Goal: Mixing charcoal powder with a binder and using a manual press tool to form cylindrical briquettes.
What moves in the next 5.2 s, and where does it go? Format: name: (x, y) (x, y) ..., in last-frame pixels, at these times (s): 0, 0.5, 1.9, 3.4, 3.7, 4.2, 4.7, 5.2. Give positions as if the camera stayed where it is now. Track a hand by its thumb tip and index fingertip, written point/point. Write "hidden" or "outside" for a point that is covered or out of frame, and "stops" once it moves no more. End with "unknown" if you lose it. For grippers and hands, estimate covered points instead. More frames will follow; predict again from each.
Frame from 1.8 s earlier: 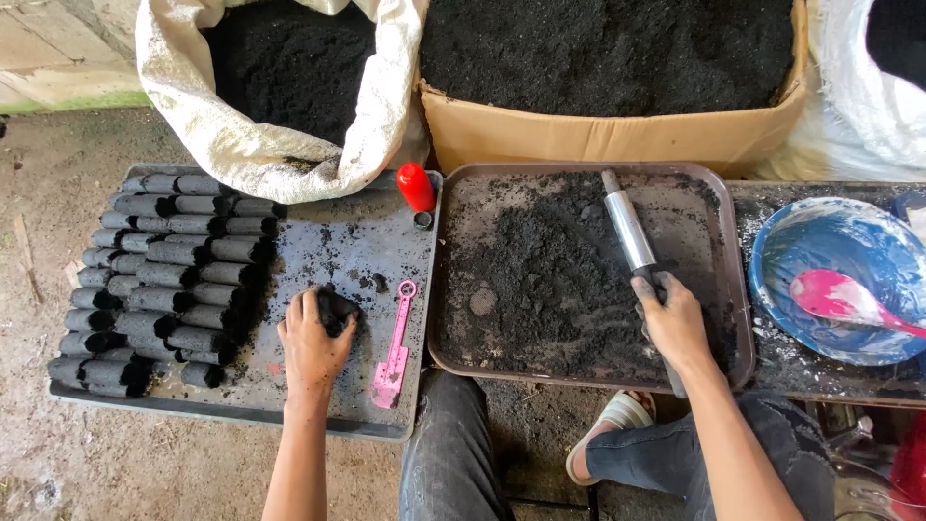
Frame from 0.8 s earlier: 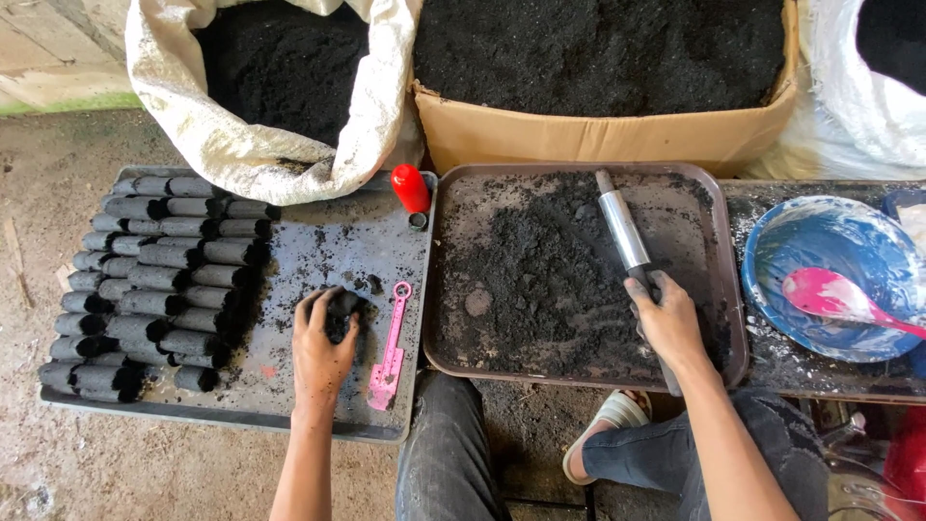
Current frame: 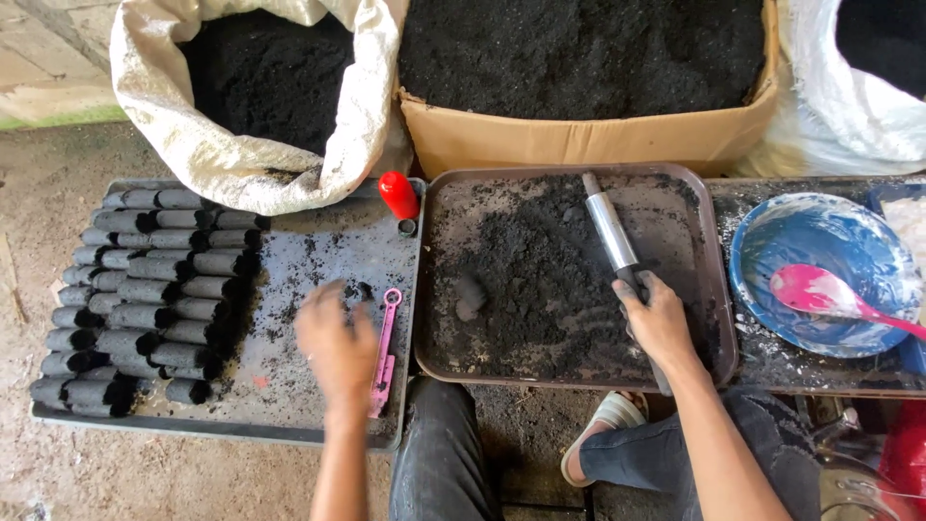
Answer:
metal cylindrical press tool with dark rod: (628, 278) (629, 279) (628, 278) (634, 272) stops
broken charcoal briquette lump: (467, 295) (467, 295) (467, 300) (528, 259) hidden hidden hidden hidden
small charcoal briquette fragment: (363, 291) (366, 296) (440, 297) hidden hidden hidden hidden hidden
left hand: (358, 300)/(348, 281) (383, 300)/(362, 272) (463, 330)/(450, 296) (569, 294)/(513, 224) (565, 260)/(542, 222) (545, 267)/(535, 252) (528, 262)/(512, 221) (512, 256)/(496, 225)
right hand: (613, 287)/(620, 296) (614, 285)/(620, 291) (619, 278)/(630, 281) (630, 282)/(650, 270) (653, 284)/(670, 268) (608, 287)/(615, 273) (522, 289)/(530, 221) (527, 284)/(527, 252)

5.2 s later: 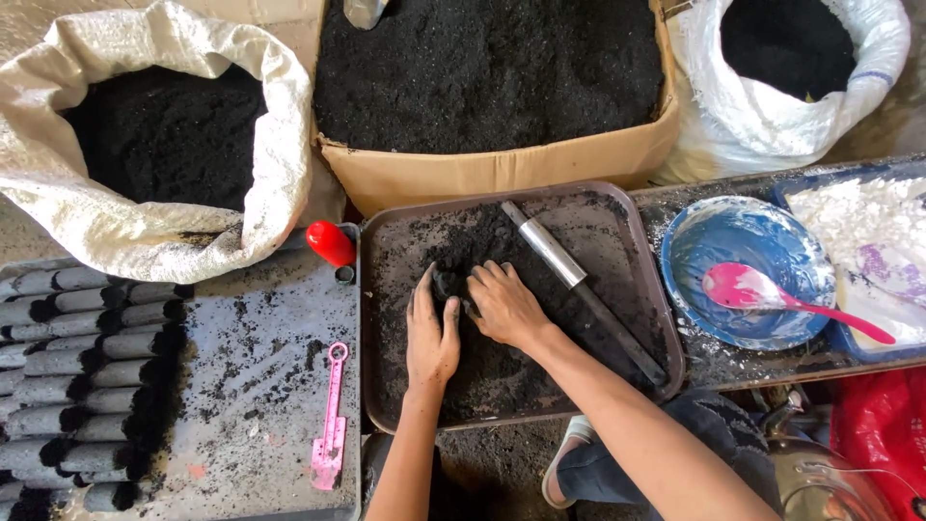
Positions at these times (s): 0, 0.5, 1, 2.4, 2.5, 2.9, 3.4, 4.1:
left hand: (453, 298)/(434, 266) (481, 310)/(472, 272) (470, 308)/(466, 271) (474, 310)/(461, 272) (476, 310)/(463, 273) (497, 321)/(489, 279) (498, 317)/(482, 279) (498, 314)/(483, 276)
right hand: (477, 318)/(472, 285) (502, 331)/(498, 269) (486, 329)/(482, 285) (549, 300)/(538, 279) (555, 302)/(538, 277) (602, 293)/(599, 272) (875, 224)/(887, 193) (865, 235)/(863, 236)

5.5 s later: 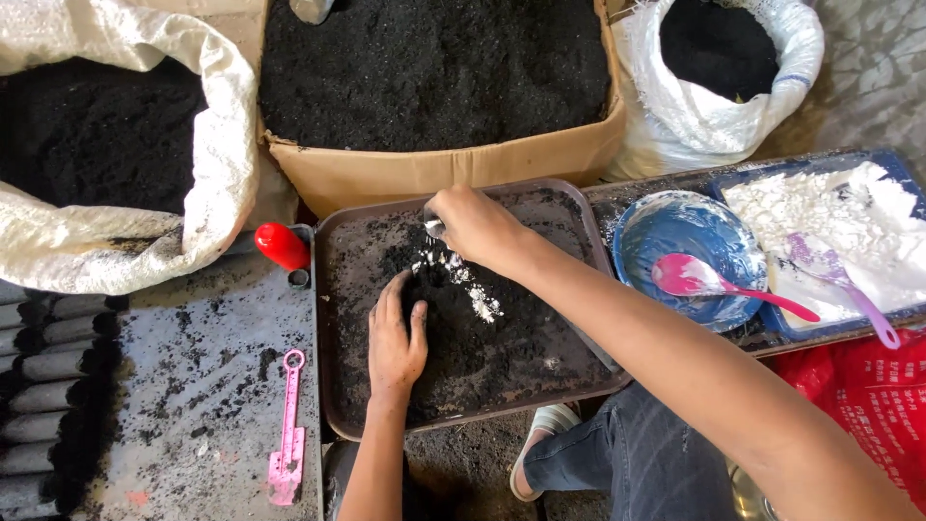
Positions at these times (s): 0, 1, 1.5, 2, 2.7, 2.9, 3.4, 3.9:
left hand: (423, 302)/(408, 275) (401, 299)/(391, 269) (430, 306)/(416, 272) (413, 299)/(402, 268) (429, 308)/(417, 281) (424, 305)/(416, 284) (416, 310)/(418, 291) (408, 305)/(397, 268)
right hand: (435, 239)/(437, 229) (413, 267)/(443, 236) (435, 313)/(434, 282) (429, 323)/(431, 289) (449, 317)/(445, 281) (446, 312)/(439, 282) (427, 273)/(436, 235) (419, 314)/(424, 287)

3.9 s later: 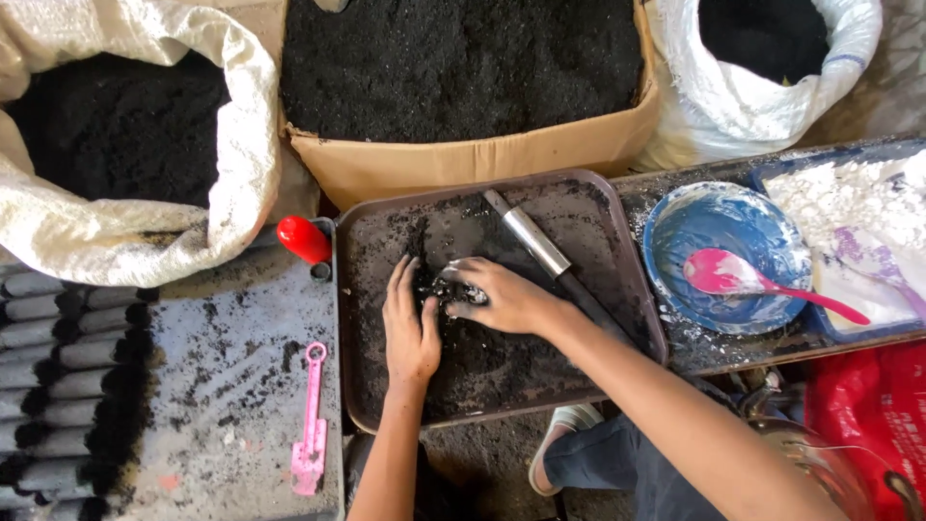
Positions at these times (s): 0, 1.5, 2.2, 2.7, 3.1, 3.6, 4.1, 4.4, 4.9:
left hand: (428, 298)/(417, 260) (447, 300)/(442, 260) (429, 297)/(434, 270) (435, 295)/(435, 264) (441, 302)/(441, 265) (431, 308)/(439, 266) (417, 290)/(397, 254) (440, 242)/(422, 216) (499, 315)/(474, 287)
right hand: (439, 308)/(444, 279) (451, 343)/(457, 262) (456, 328)/(439, 282) (518, 398)/(521, 293) (455, 365)/(473, 275) (455, 342)/(459, 295) (465, 338)/(460, 296) (502, 321)/(508, 272) (524, 290)/(521, 274)

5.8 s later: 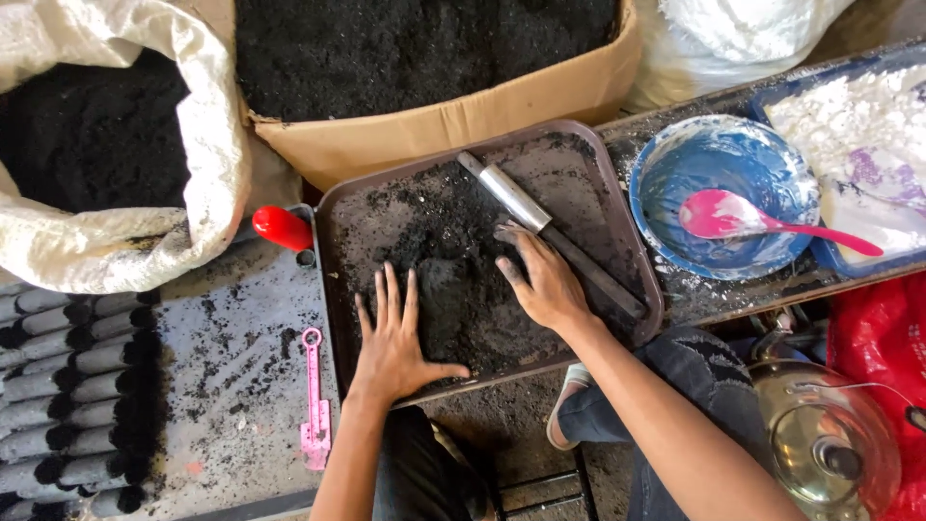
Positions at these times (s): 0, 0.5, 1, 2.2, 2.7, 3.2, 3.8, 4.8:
left hand: (478, 377)/(414, 272) (477, 307)/(469, 268) (468, 270)/(459, 258) (483, 256)/(471, 259) (471, 287)/(420, 240) (422, 283)/(401, 246) (431, 283)/(431, 253) (416, 279)/(422, 252)
right hand: (497, 261)/(499, 238) (499, 261)/(503, 242) (504, 262)/(507, 245) (501, 260)/(504, 242) (442, 214)/(452, 176) (430, 244)/(434, 240) (456, 304)/(445, 267) (455, 310)/(456, 258)

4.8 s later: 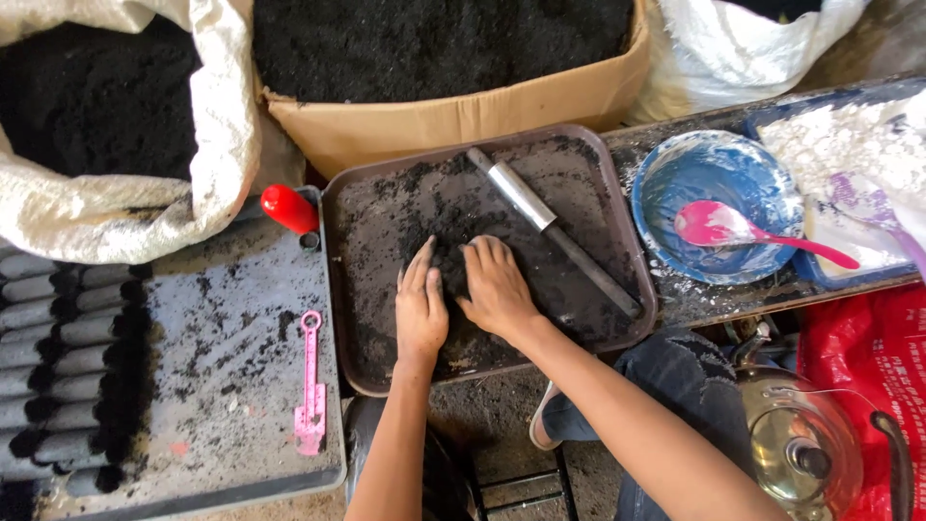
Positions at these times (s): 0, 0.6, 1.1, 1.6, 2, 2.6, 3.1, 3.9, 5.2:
left hand: (430, 265)/(434, 239) (434, 266)/(429, 240) (447, 268)/(442, 231) (453, 266)/(445, 228) (446, 265)/(437, 226) (436, 251)/(440, 233) (405, 212)/(388, 185) (490, 257)/(475, 241) (491, 254)/(470, 237)
right hand: (460, 300)/(464, 249) (458, 280)/(456, 240) (384, 385)/(376, 370) (380, 408)/(383, 391) (460, 331)/(454, 242) (454, 285)/(448, 251) (476, 308)/(467, 236) (470, 318)/(501, 231) (468, 331)/(502, 237)

